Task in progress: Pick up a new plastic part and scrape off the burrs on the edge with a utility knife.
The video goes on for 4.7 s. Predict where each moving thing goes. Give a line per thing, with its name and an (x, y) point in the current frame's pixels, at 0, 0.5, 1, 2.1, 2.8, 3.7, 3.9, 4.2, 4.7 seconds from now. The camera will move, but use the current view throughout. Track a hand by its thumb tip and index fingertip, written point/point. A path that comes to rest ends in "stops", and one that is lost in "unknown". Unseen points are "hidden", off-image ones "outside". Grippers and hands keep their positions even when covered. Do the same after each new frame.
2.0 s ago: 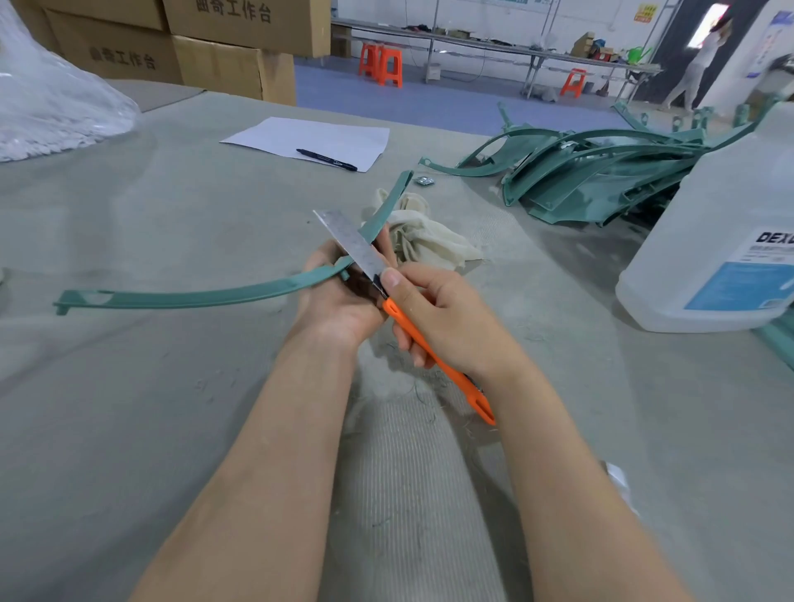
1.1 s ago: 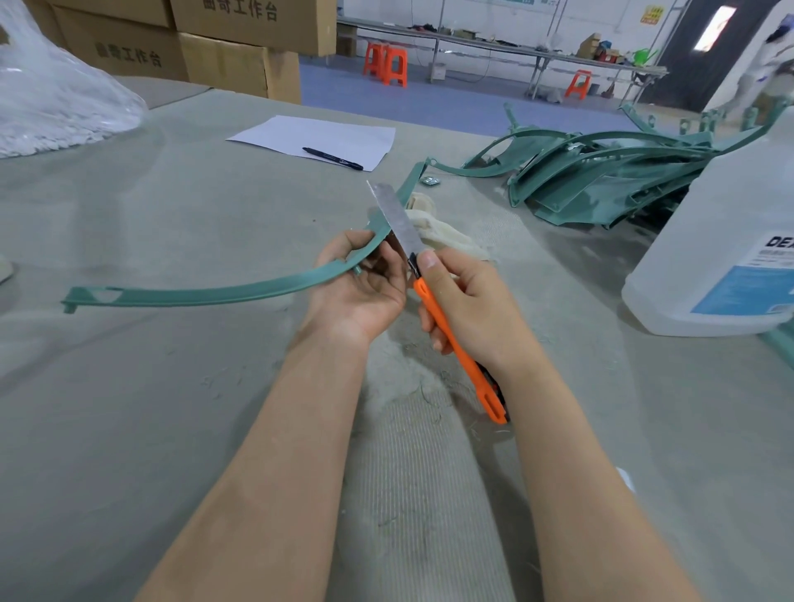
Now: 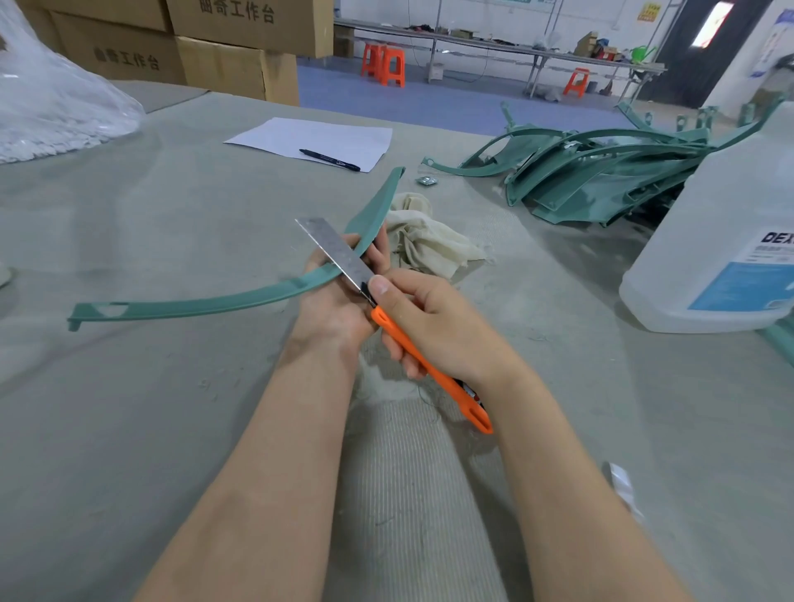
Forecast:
curved green plastic part: (340, 264) (334, 260) (323, 264) (384, 258) (377, 257) (377, 256) (395, 267) (424, 272) (424, 270)
orange utility knife: (391, 326) (386, 333) (342, 400) (462, 298) (438, 307) (462, 305) (483, 280) (495, 279) (509, 275)
left hand: (361, 240)/(363, 232) (351, 238)/(352, 232) (345, 226)/(349, 218) (408, 236)/(419, 224) (395, 239)/(398, 239) (392, 237)/(405, 229) (408, 228)/(425, 227) (429, 232)/(429, 241) (429, 232)/(428, 241)
right hand: (371, 278)/(379, 319) (362, 287)/(372, 328) (309, 352)/(328, 398) (457, 239)/(443, 271) (427, 253)/(417, 293) (454, 240)/(439, 269) (448, 236)/(459, 247) (468, 242)/(474, 260) (484, 247)/(498, 245)

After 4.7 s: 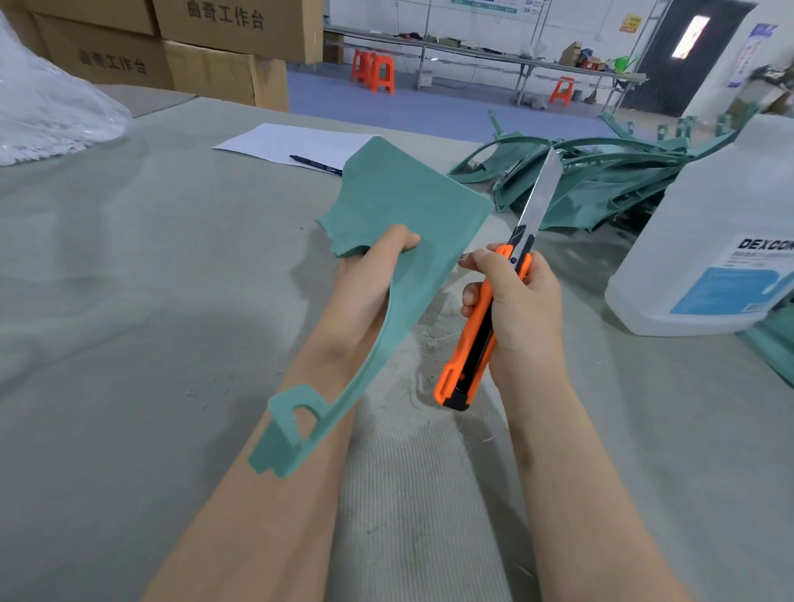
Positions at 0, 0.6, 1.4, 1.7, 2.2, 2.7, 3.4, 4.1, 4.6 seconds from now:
curved green plastic part: (414, 276) (415, 277) (395, 277) (400, 276) (407, 277) (404, 278) (404, 276) (418, 274) (379, 275)
orange utility knife: (499, 281) (489, 282) (478, 284) (475, 283) (477, 285) (476, 287) (476, 287) (477, 288) (485, 287)
left hand: (419, 239)/(419, 247) (414, 241)/(410, 235) (401, 233)/(404, 242) (407, 237)/(407, 246) (409, 241)/(404, 243) (407, 243)/(398, 243) (404, 241)/(399, 244) (414, 246)/(412, 248) (395, 233)/(396, 235)
right hand: (474, 253)/(487, 252) (460, 256)/(476, 257) (444, 254)/(462, 259) (445, 264)/(461, 261) (446, 261)/(463, 261) (446, 265)/(461, 265) (444, 267)/(459, 266) (452, 276)/(463, 274) (475, 233)/(462, 269)

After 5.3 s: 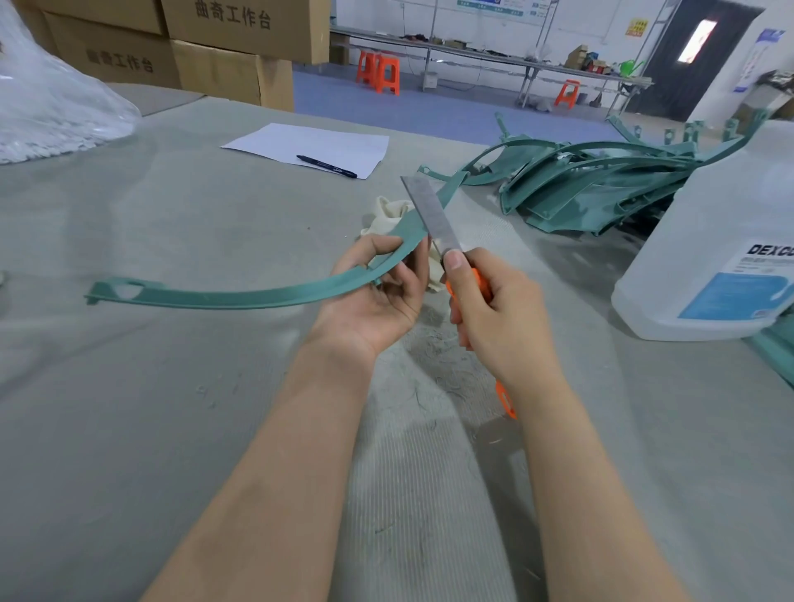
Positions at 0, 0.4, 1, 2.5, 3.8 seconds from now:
curved green plastic part: (387, 259) (388, 259) (375, 261) (363, 265) (369, 266)
orange utility knife: (465, 289) (462, 295) (445, 306) (411, 322) (433, 309)
left hand: (414, 242)/(418, 237) (411, 241)/(415, 235) (402, 236)/(404, 231) (390, 241)/(401, 230) (395, 245)/(406, 237)
right hand: (452, 248)/(451, 290) (444, 254)/(443, 298) (429, 260)/(426, 304) (393, 273)/(391, 319) (418, 259)/(422, 308)

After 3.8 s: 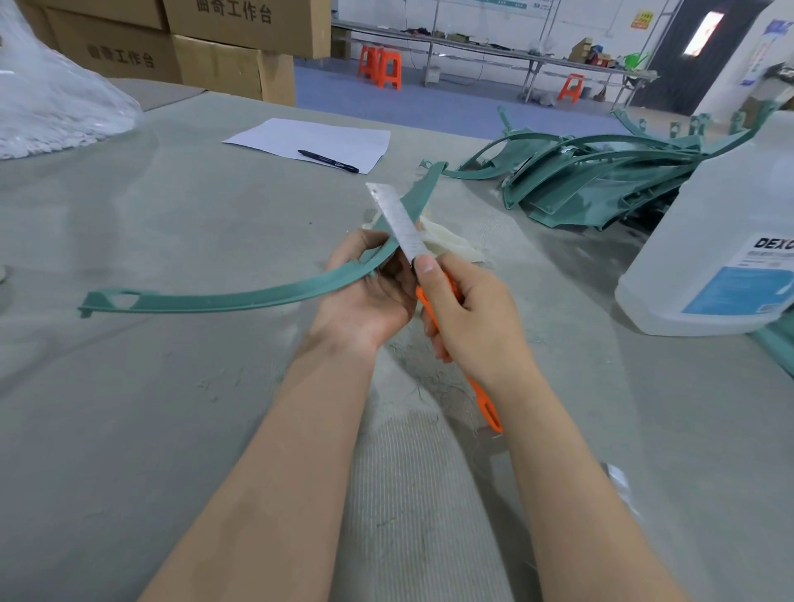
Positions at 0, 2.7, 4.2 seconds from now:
curved green plastic part: (371, 259) (339, 257) (363, 262)
orange utility knife: (435, 303) (357, 362) (431, 305)
left hand: (397, 238)/(408, 231) (358, 224)/(364, 215) (371, 233)/(387, 239)
right hand: (420, 252)/(424, 302) (332, 327)/(365, 374) (372, 292)/(396, 293)

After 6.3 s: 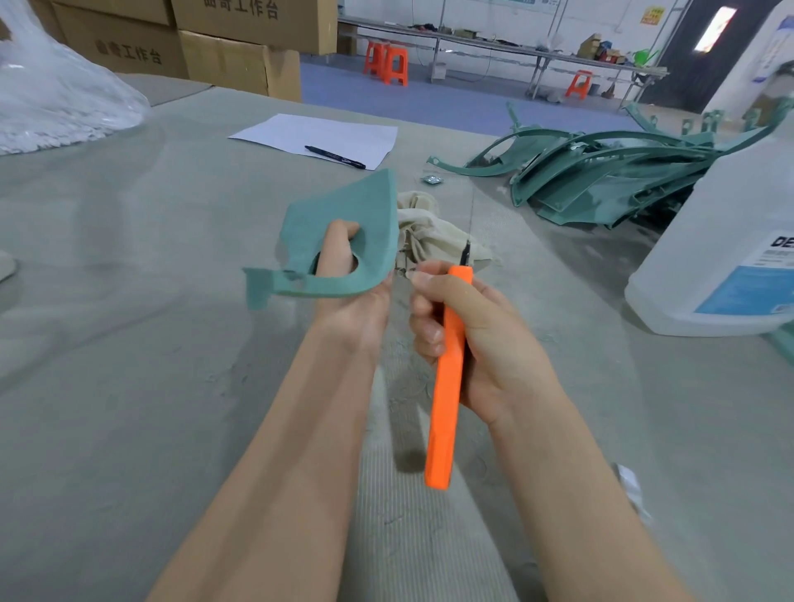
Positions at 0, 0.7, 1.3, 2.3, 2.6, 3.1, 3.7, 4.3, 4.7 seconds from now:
curved green plastic part: (371, 247) (398, 255) (397, 253) (369, 255) (365, 254) (407, 236) (398, 249) (439, 260) (433, 258)
orange utility knife: (455, 317) (506, 263) (485, 272) (421, 284) (419, 287) (465, 287) (511, 285) (524, 280) (540, 279)
left hand: (366, 228)/(366, 232) (413, 232)/(420, 224) (427, 233)/(438, 218) (395, 227)/(414, 218) (388, 220)/(394, 221) (390, 203)/(393, 197) (397, 210)/(394, 204) (434, 221)/(438, 217) (427, 221)/(431, 213)
right hand: (406, 278)/(421, 277) (510, 226)/(487, 228) (479, 225)/(469, 260) (406, 257)/(409, 293) (403, 257)/(405, 294) (415, 253)/(436, 271) (495, 219)/(489, 261) (483, 229)/(509, 261) (546, 217)/(521, 249)

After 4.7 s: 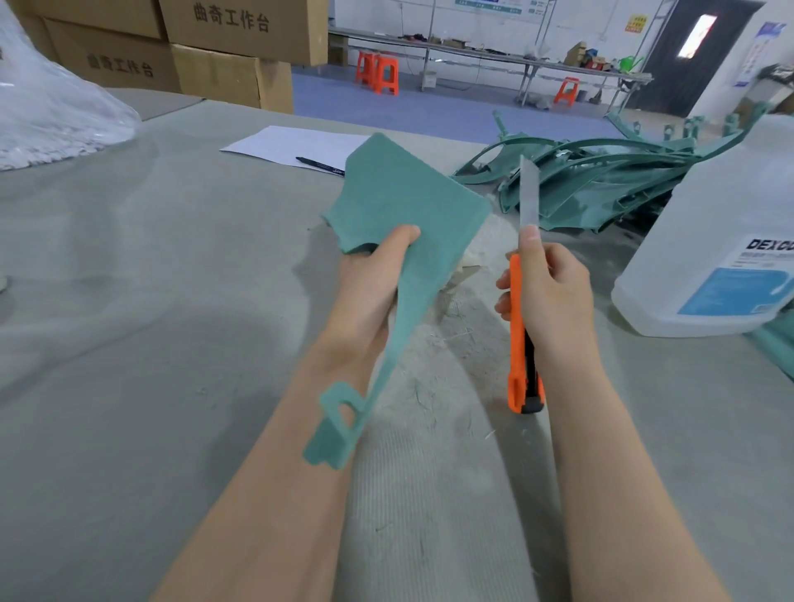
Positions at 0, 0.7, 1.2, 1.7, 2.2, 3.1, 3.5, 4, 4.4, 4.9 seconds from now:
curved green plastic part: (421, 267) (438, 292) (382, 271) (376, 270) (392, 269) (370, 267) (356, 269) (388, 269) (379, 269) (403, 273)
orange utility knife: (526, 285) (570, 303) (528, 296) (480, 300) (492, 292) (436, 298) (402, 312) (493, 290) (452, 302) (520, 282)
left hand: (414, 231)/(418, 223) (447, 253)/(451, 244) (391, 237)/(389, 235) (396, 240)/(401, 236) (414, 243)/(421, 238) (390, 244)/(387, 246) (379, 241)/(388, 240) (410, 240)/(418, 236) (398, 242)/(407, 242) (416, 242)/(415, 241)
right hand: (529, 226)/(507, 257) (556, 251)/(568, 274) (491, 275)/(511, 265) (464, 244)/(453, 261) (486, 238)/(468, 269) (418, 257)/(417, 288) (382, 278)/(384, 309) (486, 237)/(469, 270) (433, 257)/(429, 292) (487, 238)/(490, 260)

